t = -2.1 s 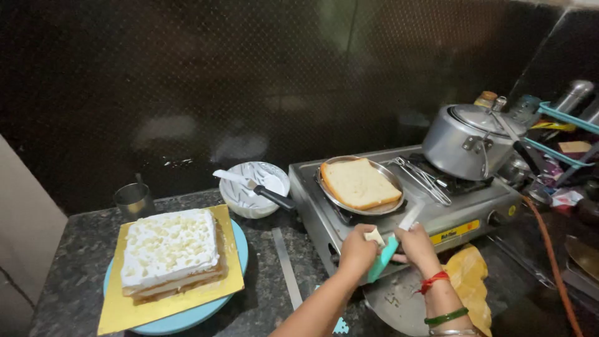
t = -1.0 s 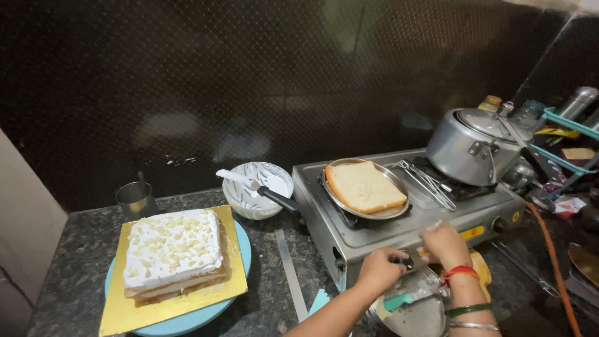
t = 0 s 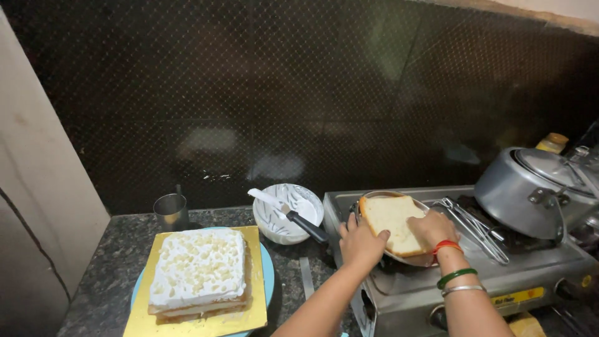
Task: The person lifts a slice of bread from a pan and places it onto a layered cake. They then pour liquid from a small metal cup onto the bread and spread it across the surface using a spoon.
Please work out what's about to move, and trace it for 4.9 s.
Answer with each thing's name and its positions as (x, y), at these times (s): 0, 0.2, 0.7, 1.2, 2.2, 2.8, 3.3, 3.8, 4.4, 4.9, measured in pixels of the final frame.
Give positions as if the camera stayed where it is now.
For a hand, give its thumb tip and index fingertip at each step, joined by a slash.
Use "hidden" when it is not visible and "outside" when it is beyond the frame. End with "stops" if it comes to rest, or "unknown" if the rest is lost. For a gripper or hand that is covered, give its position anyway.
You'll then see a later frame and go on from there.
square slice of sponge bread: (397, 223) (393, 223) (404, 231) (406, 236) (257, 219) (196, 205) (202, 206) (204, 219) (199, 277) (200, 281)
left hand: (388, 234)/(364, 217) (391, 234)/(360, 222) (391, 233)/(371, 227) (375, 225)/(363, 214) (231, 210)/(236, 199) (174, 204)/(175, 184) (181, 208)/(182, 187) (181, 225)/(180, 201) (171, 280)/(175, 272) (151, 299)/(176, 280)
right hand: (410, 220)/(426, 219) (407, 217)/(419, 224) (411, 221)/(407, 226) (417, 228)/(408, 225) (282, 199)/(277, 196) (222, 194)/(227, 183) (227, 201)/(232, 183) (231, 219)/(230, 201) (236, 278)/(226, 271) (254, 285)/(229, 282)

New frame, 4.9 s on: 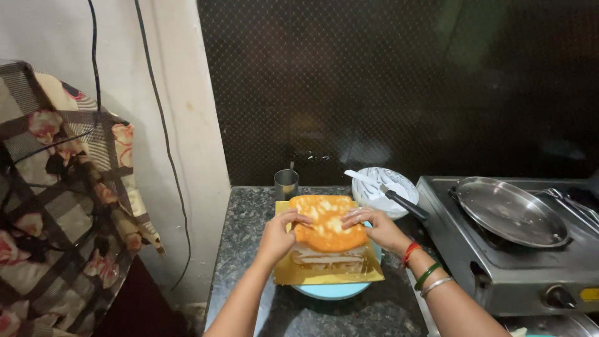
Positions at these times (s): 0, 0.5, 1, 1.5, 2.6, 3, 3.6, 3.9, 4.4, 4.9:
layered cream cake: (328, 257) (328, 257) (328, 257) (328, 257) (326, 254) (315, 258) (336, 262) (337, 261) (335, 259) (315, 251)
square gold cake board: (329, 277) (329, 277) (329, 277) (329, 277) (336, 274) (319, 278) (345, 278) (343, 279) (341, 277) (314, 274)
light blue cake turntable: (331, 291) (331, 291) (331, 291) (331, 291) (339, 284) (310, 288) (352, 285) (352, 285) (346, 284) (310, 281)
left hand: (291, 232)/(308, 219) (313, 265)/(286, 213) (312, 254)/(286, 213) (312, 251)/(288, 210) (265, 219)/(285, 217) (255, 220)/(256, 216) (281, 226)/(284, 215) (286, 228)/(287, 216) (286, 223)/(283, 211) (256, 196)/(258, 200)
right hand: (365, 232)/(346, 227) (363, 231)/(365, 225) (352, 230)/(355, 220) (354, 236)/(357, 225) (339, 212)/(337, 205) (357, 218)/(357, 208) (361, 217)/(358, 218) (359, 217)/(359, 216) (358, 214)/(359, 212) (357, 206)/(350, 198)

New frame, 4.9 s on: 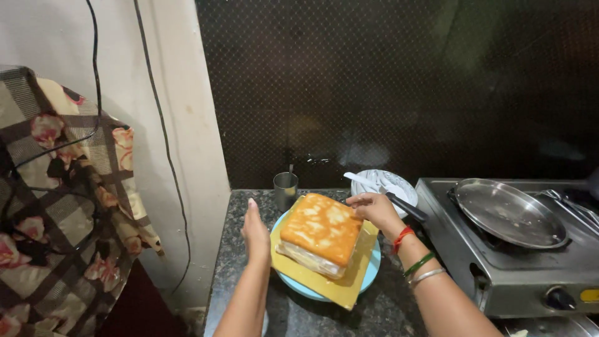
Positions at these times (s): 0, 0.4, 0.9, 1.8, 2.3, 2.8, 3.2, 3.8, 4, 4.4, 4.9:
layered cream cake: (313, 259) (328, 263) (327, 261) (323, 255) (320, 257) (315, 254) (334, 257) (332, 254) (325, 263) (324, 264) (318, 259)
square gold cake board: (312, 280) (337, 280) (331, 281) (323, 274) (318, 276) (308, 272) (335, 276) (332, 274) (324, 283) (327, 277) (327, 277)
light blue cake turntable: (307, 292) (348, 292) (327, 297) (324, 288) (319, 289) (311, 287) (331, 292) (328, 290) (320, 299) (325, 291) (325, 291)
left hand: (252, 202)/(254, 205) (269, 214)/(262, 217) (290, 205)/(294, 196) (252, 216)/(263, 212) (244, 214)/(257, 214) (237, 212)/(249, 226) (254, 223)/(270, 238) (250, 227)/(259, 242) (252, 228)/(261, 237) (303, 251)/(279, 222) (298, 256)/(276, 224)
right hand: (355, 211)/(348, 203) (349, 210)/(342, 206) (355, 225)/(354, 225) (370, 224)/(369, 228) (373, 237)/(374, 247) (372, 270)/(372, 278) (379, 275)/(384, 279) (374, 255)/(367, 253) (371, 261)/(367, 261) (366, 236)/(363, 232) (348, 251)/(348, 230)

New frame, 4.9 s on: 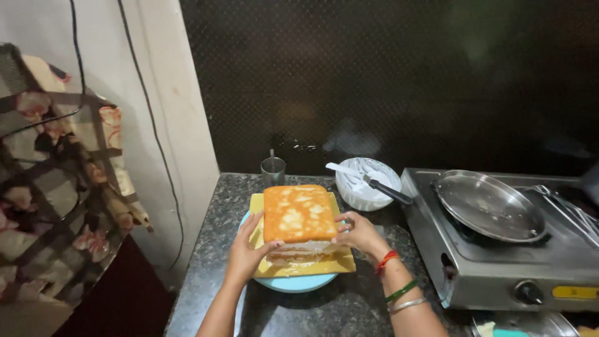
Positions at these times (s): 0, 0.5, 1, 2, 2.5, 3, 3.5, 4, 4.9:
layered cream cake: (301, 249) (295, 244) (302, 245) (303, 247) (299, 254) (309, 251) (306, 254) (301, 252) (283, 247)
square gold cake board: (304, 269) (304, 269) (304, 269) (302, 268) (304, 283) (311, 272) (308, 277) (304, 273) (297, 279)
light blue cake turntable: (299, 284) (299, 284) (299, 284) (300, 283) (273, 279) (309, 285) (301, 288) (300, 284) (266, 273)
left hand: (280, 245)/(260, 212) (268, 236)/(255, 216) (244, 225)/(251, 215) (228, 216)/(257, 219) (230, 215)/(231, 230) (242, 215)/(247, 213) (241, 218)/(261, 207) (235, 217)/(243, 221) (217, 208)/(224, 219)
right hand: (334, 242)/(335, 221) (327, 232)/(328, 220) (338, 218)/(335, 213) (338, 209)/(334, 202) (338, 208)/(334, 201) (338, 208)/(335, 200) (339, 217)/(338, 210) (336, 217)/(333, 210) (307, 257)/(294, 226)

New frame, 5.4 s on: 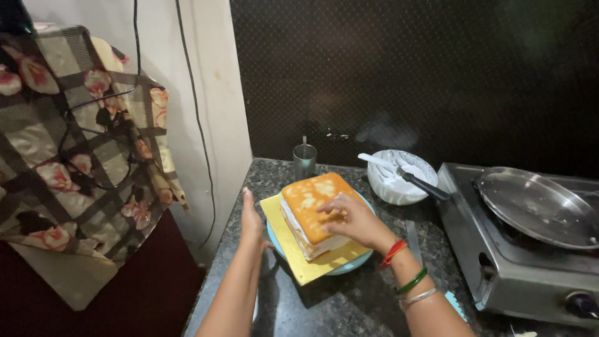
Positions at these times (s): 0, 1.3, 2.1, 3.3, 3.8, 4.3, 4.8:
layered cream cake: (320, 243) (320, 242) (310, 234) (333, 238) (323, 240) (330, 246) (325, 248)
square gold cake board: (323, 265) (321, 262) (309, 253) (338, 256) (322, 259) (330, 270) (325, 270)
light blue cake turntable: (347, 268) (340, 270) (310, 267) (344, 269) (320, 274) (350, 274) (319, 281)
left hand: (245, 190)/(253, 201) (242, 191)/(245, 197) (251, 185)/(255, 191) (263, 152)/(264, 155) (256, 172)/(259, 178) (247, 173)/(253, 177) (274, 181)/(281, 172)
right hand: (324, 229)/(320, 212) (354, 206)/(354, 198) (353, 203)/(355, 196) (359, 133)/(353, 145) (351, 169)/(350, 175) (352, 171)/(352, 175) (353, 189)/(354, 196)

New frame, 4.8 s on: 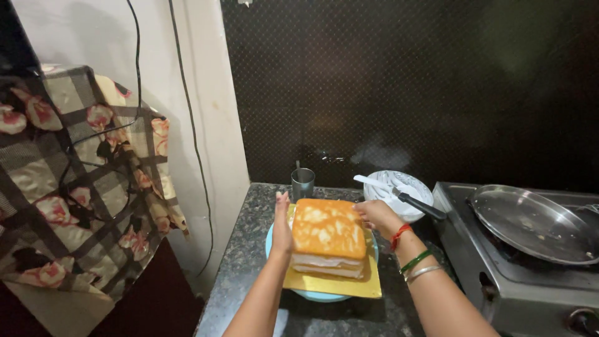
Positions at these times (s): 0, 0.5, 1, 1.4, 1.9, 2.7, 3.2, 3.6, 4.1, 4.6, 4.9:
square slice of sponge bread: (328, 227) (325, 227) (327, 228) (326, 227) (331, 236) (331, 236) (328, 234) (332, 224) (340, 229) (338, 230) (336, 225)
layered cream cake: (328, 265) (325, 265) (327, 266) (328, 266) (331, 274) (337, 275) (318, 268) (333, 260) (345, 264) (337, 268) (330, 259)
square gold cake board: (329, 286) (327, 289) (327, 289) (327, 289) (327, 289) (338, 296) (313, 289) (331, 281) (347, 283) (331, 290) (325, 275)
light blue cake turntable: (324, 297) (322, 300) (322, 300) (322, 300) (322, 300) (341, 308) (306, 302) (327, 295) (347, 296) (354, 291) (323, 288)
left hand: (277, 200)/(283, 192) (271, 194)/(290, 190) (276, 197)/(293, 190) (275, 201)/(292, 194) (269, 182)/(284, 174) (272, 201)/(273, 208) (260, 213)/(240, 224) (275, 200)/(284, 194) (299, 190)/(304, 185) (301, 195)/(293, 190) (284, 190)/(286, 191)
right hand: (353, 206)/(354, 213) (361, 200)/(359, 199) (366, 199)/(358, 196) (360, 194)/(352, 190) (365, 168)/(358, 164) (351, 180)/(340, 189) (340, 193)/(333, 196) (366, 192)/(362, 192) (385, 199)/(376, 200) (387, 205)/(384, 201) (384, 207)/(381, 204)

